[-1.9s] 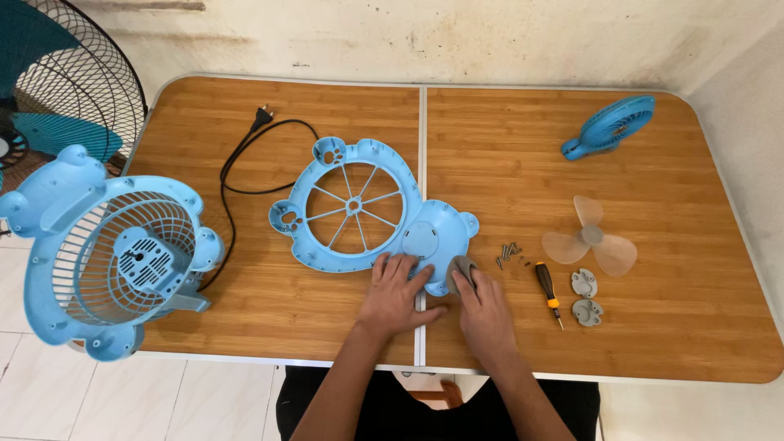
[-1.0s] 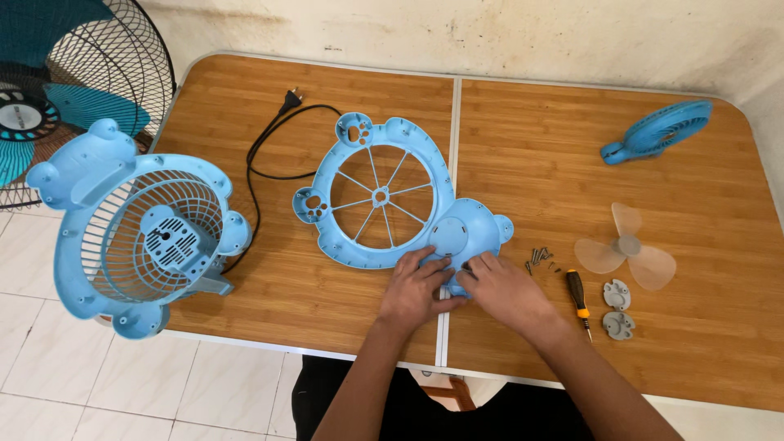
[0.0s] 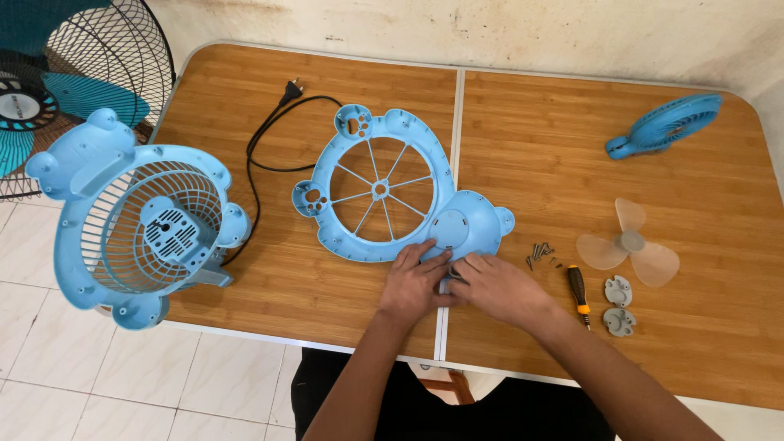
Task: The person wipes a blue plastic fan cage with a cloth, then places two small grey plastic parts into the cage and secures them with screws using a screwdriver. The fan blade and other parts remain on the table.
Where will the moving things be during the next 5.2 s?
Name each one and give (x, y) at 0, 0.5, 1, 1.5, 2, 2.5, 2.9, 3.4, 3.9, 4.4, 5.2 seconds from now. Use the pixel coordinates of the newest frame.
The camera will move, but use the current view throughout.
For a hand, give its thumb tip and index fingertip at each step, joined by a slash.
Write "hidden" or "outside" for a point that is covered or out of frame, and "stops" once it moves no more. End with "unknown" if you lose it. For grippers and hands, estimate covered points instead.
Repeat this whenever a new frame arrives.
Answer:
blue bear-shaped spoked fan cover: (380, 189) (377, 194) (377, 196) (371, 197) (368, 201) (362, 216) (360, 216) (354, 221) stops
small grey cloth: (450, 282) (473, 265) (473, 297) (472, 292) (491, 297) (461, 301) (491, 286) (483, 291) (462, 289) (479, 277) hidden
left hand: (457, 299)/(448, 266) (461, 294)/(451, 267) (456, 293)/(452, 265) (457, 289)/(455, 264) (462, 287)/(452, 267) (454, 283)/(452, 267) (457, 283)/(453, 268) (456, 281)/(450, 266) (453, 279)/(449, 265) stops
right hand: (467, 294)/(460, 285) (482, 283)/(469, 274) (476, 306)/(478, 283) (472, 305)/(478, 288) (488, 302)/(494, 283) (468, 318)/(461, 295) (491, 301)/(491, 281) (484, 306)/(486, 285) (466, 313)/(456, 289) (477, 295)/(475, 276) (468, 280)/(472, 269)

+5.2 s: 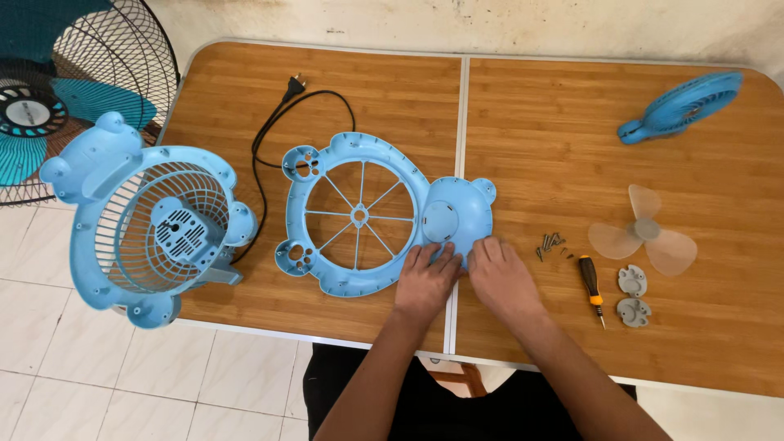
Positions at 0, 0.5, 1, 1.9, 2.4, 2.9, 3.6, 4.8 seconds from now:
blue bear-shaped spoked fan cover: (359, 214) (362, 212) (361, 211) (374, 239) (405, 256) (441, 272) (463, 272) (458, 270)
small grey cloth: hidden hidden (518, 252) (508, 254) (544, 249) (518, 254) (528, 235) (457, 228)
left hand: (459, 270)/(456, 256) (456, 272)/(454, 252) (462, 270)/(457, 256) (372, 242)/(345, 201) (395, 268)/(362, 249) (406, 285)/(373, 274) (429, 236)/(387, 198) (450, 259)/(411, 209)
right hand: (479, 269)/(482, 257) (476, 285)/(473, 267) (512, 263)/(518, 251) (496, 260)/(505, 241) (532, 244)/(549, 229) (505, 260)/(515, 235) (526, 248)/(518, 221) (464, 252)/(458, 231)

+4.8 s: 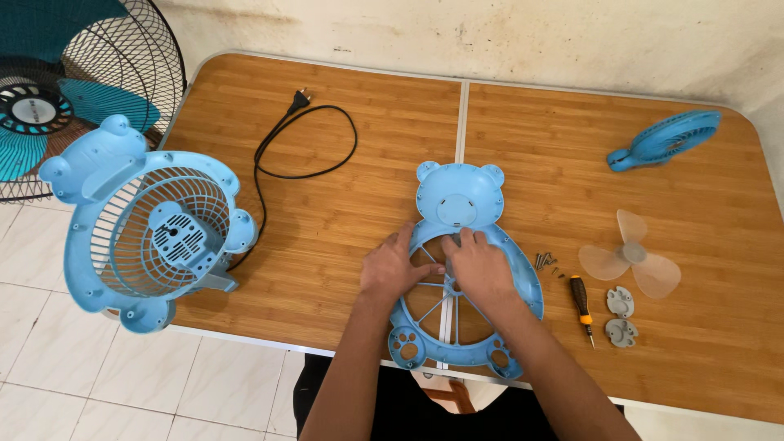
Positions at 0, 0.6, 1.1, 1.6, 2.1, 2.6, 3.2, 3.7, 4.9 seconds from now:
blue bear-shaped spoked fan cover: (452, 285) (457, 285) (455, 282) (458, 284) (457, 280) (456, 280) (462, 276) stops
small grey cloth: (453, 244) (453, 252) (452, 268) (453, 239) (456, 259) (457, 261) (494, 241) (490, 248) hidden
left hand: (445, 274)/(408, 223) (445, 273)/(408, 221) (443, 267)/(408, 221) (420, 242)/(406, 225) (422, 244)/(407, 226) (420, 241)/(407, 225) (422, 242)/(406, 222) (441, 254)/(407, 222) (436, 249)/(406, 226)
right hand: (459, 268)/(454, 247) (471, 262)/(451, 238) (461, 279)/(447, 263) (466, 258)/(449, 236) (463, 270)/(449, 255) (462, 275)/(451, 260) (494, 259)/(486, 235) (489, 265)/(480, 246) (481, 278)/(471, 258)

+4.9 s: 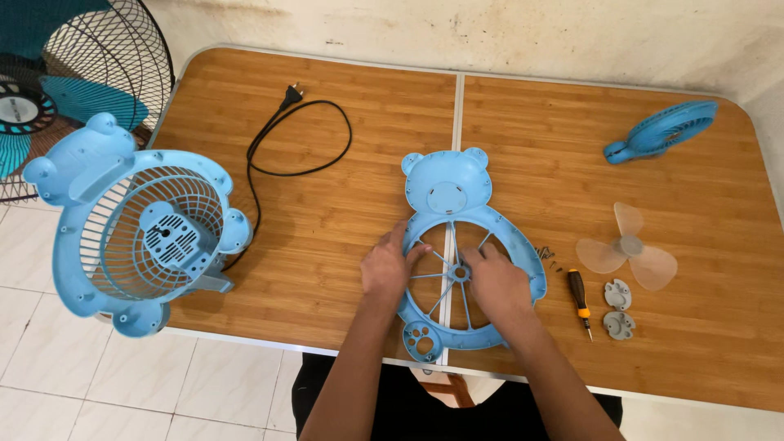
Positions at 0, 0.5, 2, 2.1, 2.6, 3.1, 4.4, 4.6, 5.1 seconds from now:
blue bear-shaped spoked fan cover: (459, 272) (460, 272) (430, 295) (432, 299) (425, 314) (434, 294) (436, 291) stops
small grey cloth: hidden (467, 257) (508, 238) (499, 232) (460, 226) (435, 250) (434, 238) stops
left hand: (431, 248)/(401, 224) (430, 247)/(401, 222) (370, 280)/(336, 262) (382, 276)/(344, 239) (411, 260)/(390, 242) (405, 246)/(384, 244) (405, 243)/(387, 240) stops
right hand: (477, 275)/(466, 256) (476, 275)/(463, 253) (504, 246)/(507, 222) (497, 243)/(496, 218) (468, 240)/(455, 218) (440, 273)/(428, 249) (440, 272)/(432, 244) (437, 276)/(432, 262) (432, 251)/(430, 238)

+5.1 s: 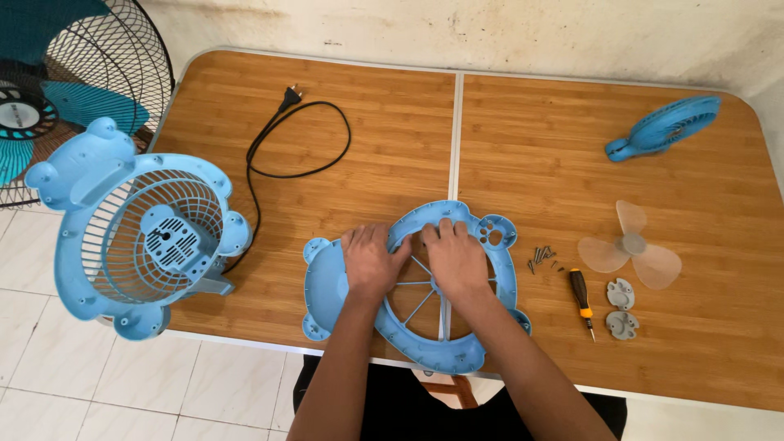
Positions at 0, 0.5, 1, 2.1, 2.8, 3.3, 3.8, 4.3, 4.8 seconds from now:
small grey cloth: (434, 232) (447, 261) (463, 245) (476, 229) (483, 225) (454, 257) (451, 266) (457, 250) (495, 274)
right hand: (436, 247)/(434, 234) (455, 272)/(450, 253) (467, 260)/(465, 240) (467, 253)/(468, 233) (469, 245)/(469, 230) (452, 267)/(455, 253) (448, 270)/(450, 258) (465, 265)/(459, 247) (490, 276)/(494, 259)

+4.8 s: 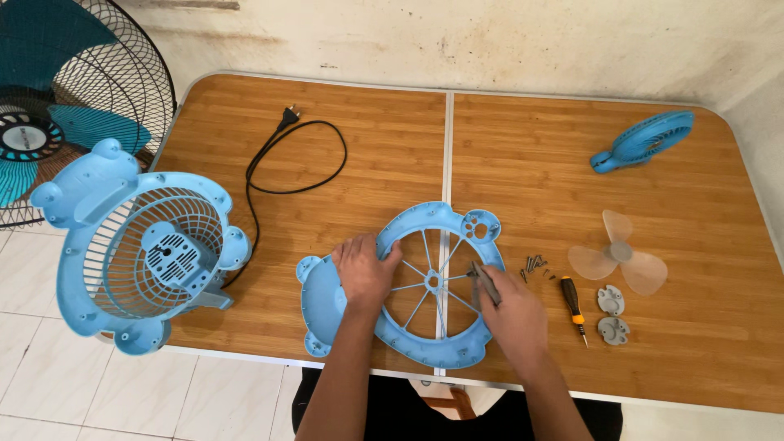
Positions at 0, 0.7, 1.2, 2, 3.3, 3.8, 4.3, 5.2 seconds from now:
blue bear-shaped spoked fan cover: (432, 282) (448, 279) (442, 292) (435, 292) (434, 291) (428, 281) stops
small grey cloth: (485, 282) (486, 253) (469, 256) (448, 269) (450, 250) (456, 270) (439, 280) (458, 264)
left hand: (395, 243)/(377, 244) (409, 274)/(360, 254) (450, 311)/(441, 253) (451, 304)/(434, 264) (447, 304)/(424, 241) (443, 292)/(423, 256) (439, 297)/(426, 274) (446, 294)/(430, 277)
right hand: (481, 283)/(484, 267) (489, 272)/(475, 253) (471, 272)/(458, 253) (458, 288)/(445, 264) (459, 267)/(445, 240) (464, 285)/(455, 256) (444, 293)/(443, 264) (467, 277)/(462, 249)

